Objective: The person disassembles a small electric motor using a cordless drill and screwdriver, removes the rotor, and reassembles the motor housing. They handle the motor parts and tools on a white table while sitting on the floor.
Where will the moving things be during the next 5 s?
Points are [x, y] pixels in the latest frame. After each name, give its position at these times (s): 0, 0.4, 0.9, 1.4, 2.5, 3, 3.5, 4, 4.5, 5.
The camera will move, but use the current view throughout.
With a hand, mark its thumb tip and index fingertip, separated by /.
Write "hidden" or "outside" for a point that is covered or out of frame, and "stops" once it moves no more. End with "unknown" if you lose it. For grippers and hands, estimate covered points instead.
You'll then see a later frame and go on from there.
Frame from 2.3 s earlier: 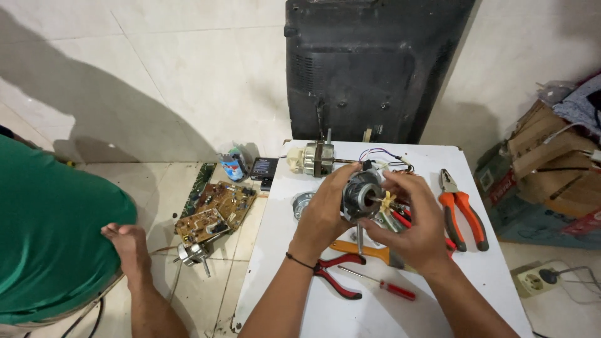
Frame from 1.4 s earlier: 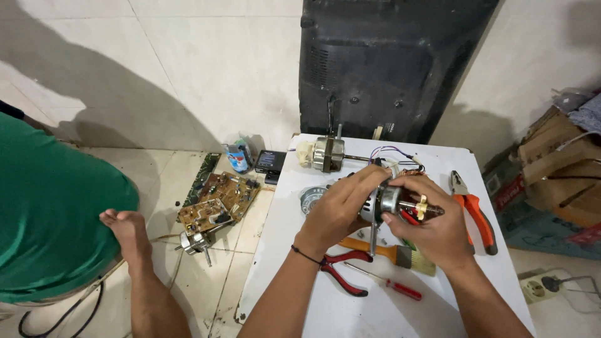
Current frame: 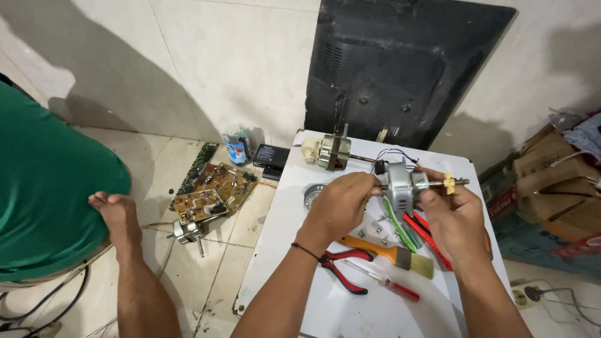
motor rotor and shaft in silver housing half: [404, 186] [412, 188] [395, 197] [394, 198] [391, 186] [391, 190] [395, 194] [391, 191] [382, 191] [386, 195]
left hand: [373, 187]/[374, 195] [417, 229]/[374, 153] [410, 223]/[387, 164] [409, 222]/[386, 165] [393, 201]/[376, 160] [381, 183]/[375, 180] [379, 182]/[383, 183] [373, 177]/[382, 174] [373, 175]/[371, 172] [376, 177]/[376, 177]
right hand: [419, 191]/[418, 170] [434, 181]/[428, 182] [415, 185]/[408, 168] [414, 190]/[408, 170] [399, 195]/[399, 178] [402, 188]/[399, 198] [410, 185]/[399, 211] [397, 186]/[397, 212] [394, 196]/[380, 198] [401, 193]/[386, 203]

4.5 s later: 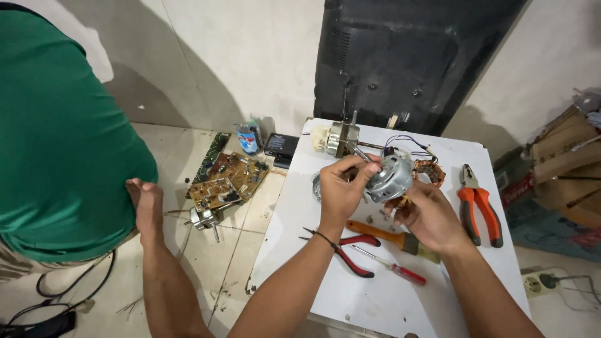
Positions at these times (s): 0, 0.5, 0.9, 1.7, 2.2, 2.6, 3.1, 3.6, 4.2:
motor rotor and shaft in silver housing half: [390, 178] [394, 182] [392, 174] [379, 170] [377, 171] [361, 168] [357, 172] [367, 174] [359, 171]
left hand: [381, 162]/[378, 159] [383, 164]/[383, 165] [396, 178]/[391, 150] [373, 164]/[372, 142] [369, 163]/[370, 143] [341, 153]/[354, 169] [338, 149]/[346, 149] [355, 150]/[372, 148] [346, 151]/[365, 149]
right hand: [403, 183]/[388, 186] [409, 180]/[394, 190] [407, 176]/[393, 186] [413, 182]/[412, 167] [381, 200]/[401, 167] [388, 194]/[401, 182] [378, 201]/[387, 191] [376, 194]/[383, 185] [368, 204]/[385, 188]

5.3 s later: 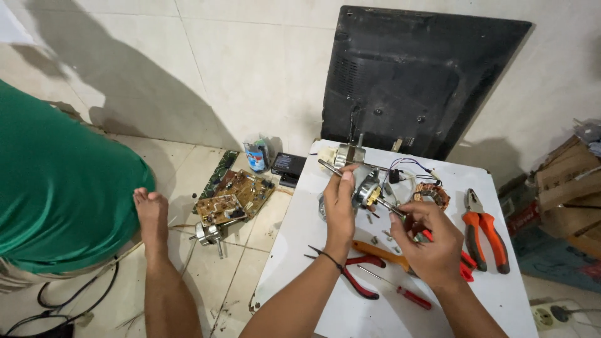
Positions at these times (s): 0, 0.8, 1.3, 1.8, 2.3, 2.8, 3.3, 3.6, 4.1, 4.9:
motor rotor and shaft in silver housing half: [364, 189] [365, 188] [368, 191] [368, 188] [365, 189] [366, 190] [366, 190] [375, 195] stops
left hand: [348, 174]/[361, 167] [352, 174]/[359, 169] [352, 175]/[358, 172] [351, 175]/[357, 169] [350, 180]/[357, 172] [350, 178]/[358, 173] [354, 180]/[362, 173] [361, 186]/[368, 177] [355, 184]/[363, 176] [357, 179]/[364, 174]
right hand: [391, 220]/[401, 208] [394, 212]/[397, 202] [391, 210]/[397, 200] [392, 211]/[397, 200] [390, 212]/[394, 200] [391, 213]/[398, 202] [392, 212]/[395, 203] [391, 212]/[395, 204] [389, 213]/[396, 201] [388, 212]/[392, 200]

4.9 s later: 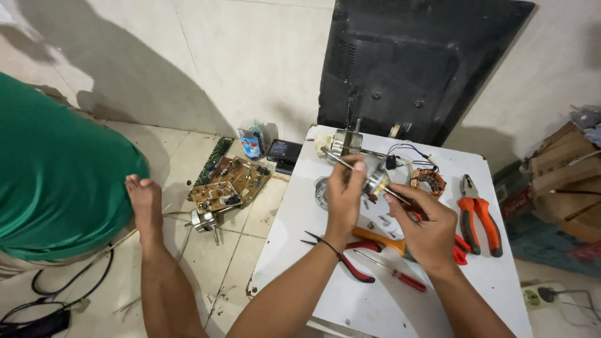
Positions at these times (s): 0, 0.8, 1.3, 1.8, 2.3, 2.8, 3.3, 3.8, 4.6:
motor rotor and shaft in silver housing half: [372, 178] [375, 180] [367, 172] [369, 173] [369, 172] [370, 172] [371, 174] [355, 171] [372, 185]
left hand: [357, 163]/[363, 158] [368, 169]/[371, 160] [352, 161]/[356, 154] [353, 161]/[355, 154] [353, 162]/[356, 155] [356, 162]/[360, 155] [359, 162]/[363, 153] [344, 156]/[357, 155] [364, 152]/[368, 154]
right hand: [388, 196]/[392, 184] [388, 195]/[393, 187] [393, 191]/[397, 185] [392, 190]/[397, 188] [392, 192]/[398, 189] [393, 191]/[395, 191] [390, 192]/[392, 195] [422, 184]/[403, 199] [365, 219]/[401, 170]

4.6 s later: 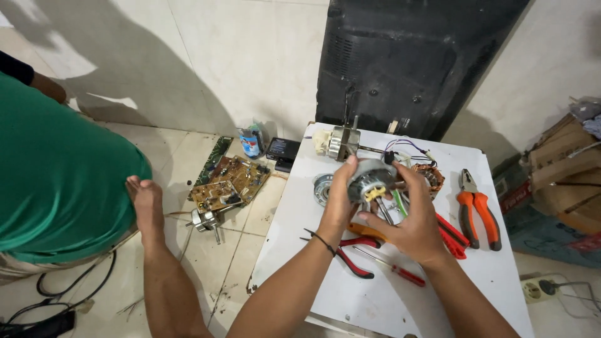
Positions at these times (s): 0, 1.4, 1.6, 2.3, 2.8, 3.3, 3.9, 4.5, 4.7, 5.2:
motor rotor and shaft in silver housing half: [370, 182] [348, 142] [359, 148] [368, 151] [376, 154] [364, 149] [369, 157] [377, 157] stops
round silver motor end cap: [324, 190] [405, 168] [418, 171] [418, 169] [410, 170] [400, 163] [392, 165] [391, 165] [392, 164] [386, 168]
left hand: [362, 149]/[366, 151] [328, 128]/[345, 138] [336, 135]/[349, 146] [354, 139]/[358, 133] [368, 146]/[365, 134] [350, 138]/[354, 136] [355, 139]/[366, 138] [369, 142]/[377, 139] [371, 145]/[377, 140] [365, 144]/[373, 137]
right hand: [364, 216]/[398, 166] [433, 150]/[410, 153] [407, 167]/[416, 158] [438, 161]/[410, 135] [434, 165]/[412, 136] [394, 184]/[411, 139] [381, 188]/[407, 146] [382, 182]/[409, 142] [384, 181]/[411, 143] [372, 192]/[400, 143]

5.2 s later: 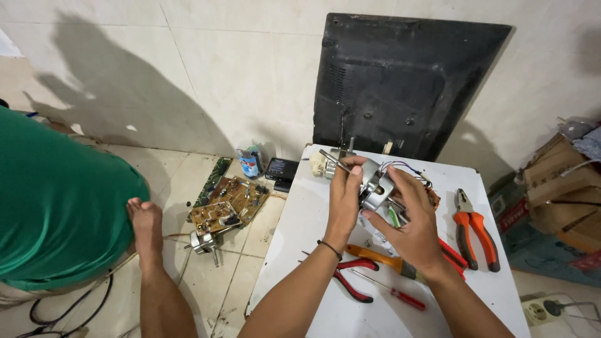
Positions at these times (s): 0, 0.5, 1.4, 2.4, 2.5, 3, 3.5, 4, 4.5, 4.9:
motor rotor and shaft in silver housing half: [367, 180] [369, 185] [361, 186] [359, 185] [358, 185] [370, 184] [376, 180] [313, 162] [301, 158] [320, 163]
round silver motor end cap: [378, 192] [386, 197] [378, 197] [376, 198] [376, 199] [389, 193] [392, 191] [379, 199] [334, 221] [338, 221]
left hand: [358, 168]/[366, 161] [340, 166]/[371, 162] [330, 166]/[362, 162] [336, 171]/[358, 165] [332, 169]/[355, 167] [355, 171]/[368, 159] [374, 171]/[369, 156] [287, 158]/[305, 162] [280, 153]/[298, 154] [294, 159]/[308, 165]
right hand: [366, 214]/[391, 167] [364, 222]/[394, 175] [365, 221]/[390, 177] [362, 225]/[394, 183] [362, 225]/[394, 182] [380, 204]/[391, 175] [372, 212]/[406, 166] [367, 219]/[389, 172] [330, 238]/[333, 206] [381, 199]/[395, 186]

